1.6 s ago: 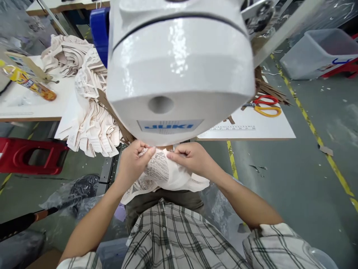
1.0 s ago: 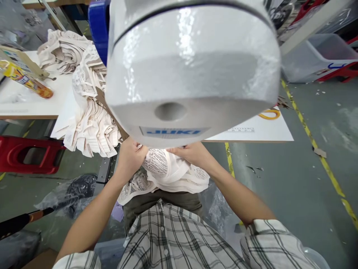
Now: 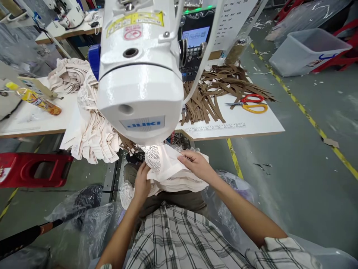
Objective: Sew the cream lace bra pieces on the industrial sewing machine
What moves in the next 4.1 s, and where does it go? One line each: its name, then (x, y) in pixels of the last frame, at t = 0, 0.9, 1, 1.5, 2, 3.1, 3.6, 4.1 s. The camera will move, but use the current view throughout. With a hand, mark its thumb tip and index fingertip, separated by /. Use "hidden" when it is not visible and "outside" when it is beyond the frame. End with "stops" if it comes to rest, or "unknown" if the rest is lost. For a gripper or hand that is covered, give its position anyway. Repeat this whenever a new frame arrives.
cream lace bra: (165, 164) (167, 174) (166, 173) (184, 171) (184, 171) hidden hidden hidden
cream lace bra: (126, 194) (134, 191) (134, 191) (165, 217) (179, 195) (160, 163) (165, 168) (179, 189)
left hand: (146, 176)/(150, 164) (128, 194)/(124, 198) (127, 196)/(126, 203) (152, 191)/(152, 193) (183, 186)/(173, 196) (144, 149)/(136, 154) (145, 148)/(138, 154) (181, 202)/(187, 182)
right hand: (179, 156)/(182, 165) (172, 182)/(174, 163) (170, 179)/(174, 157) (163, 226)/(173, 217) (180, 197)/(175, 170) (168, 165)/(164, 158) (183, 172)/(182, 179) (187, 194)/(191, 203)

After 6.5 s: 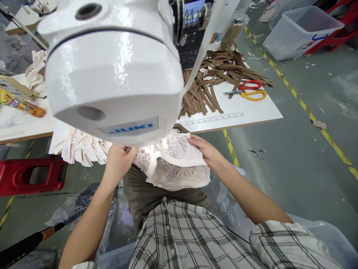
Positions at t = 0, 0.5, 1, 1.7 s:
cream lace bra: (165, 153) (169, 192) (160, 164) (156, 163)
left hand: (137, 145)/(133, 153) (164, 178)/(160, 178) (140, 145)/(140, 148) (134, 147)/(134, 148)
right hand: (186, 140)/(186, 138) (161, 177)/(170, 186) (154, 147)/(173, 151) (159, 146)/(173, 152)

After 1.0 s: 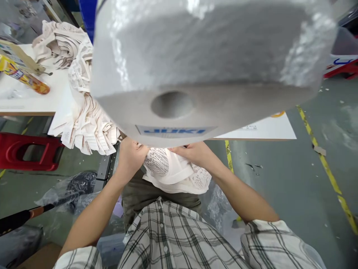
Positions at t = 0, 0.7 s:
left hand: (149, 142)/(148, 145) (142, 143)/(142, 144)

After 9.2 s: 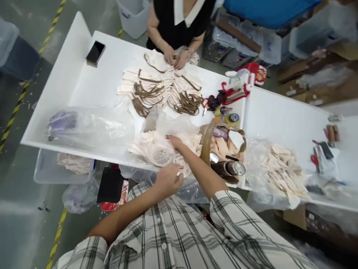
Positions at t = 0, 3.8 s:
stack of cream lace bras: (159, 149) (243, 152)
clear plastic bag of cream bra pieces: (276, 173) outside
left hand: (181, 172)/(182, 166) (328, 174)/(309, 162)
right hand: (162, 143)/(162, 139) (304, 179)/(293, 175)

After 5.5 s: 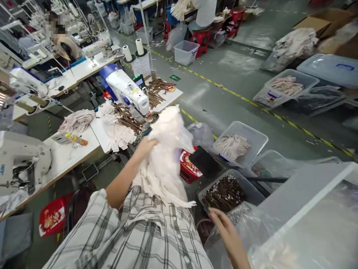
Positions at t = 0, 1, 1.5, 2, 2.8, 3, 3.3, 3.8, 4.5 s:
clear plastic bag of cream bra pieces: (165, 153) (144, 169) (153, 170) (161, 171) (170, 162) (167, 163) (170, 164) (166, 164) (166, 176)
cream lace bra: hidden hidden hidden hidden hidden hidden hidden (158, 155) (162, 133)
left hand: (158, 142)/(160, 140) (138, 143)/(140, 144) unknown

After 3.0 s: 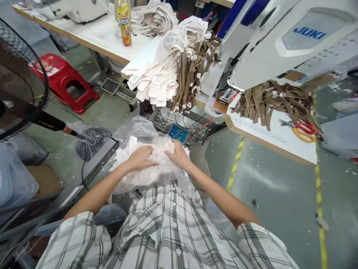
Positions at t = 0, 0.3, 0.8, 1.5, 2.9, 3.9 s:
clear plastic bag of cream bra pieces: (151, 163) (151, 167) (148, 161) (132, 167) stops
cream lace bra: hidden hidden (149, 148) (201, 137) (232, 103) (224, 111)
left hand: (159, 167)/(157, 151) (144, 156)/(146, 146) (133, 147)/(129, 147) (190, 126)/(184, 129) (224, 89)/(220, 90) (219, 87)/(214, 91)
right hand: (164, 154)/(167, 143) (159, 181)/(160, 159) (163, 170)/(161, 154) (210, 161)/(203, 154) (232, 96)/(232, 108) (225, 126)/(210, 134)

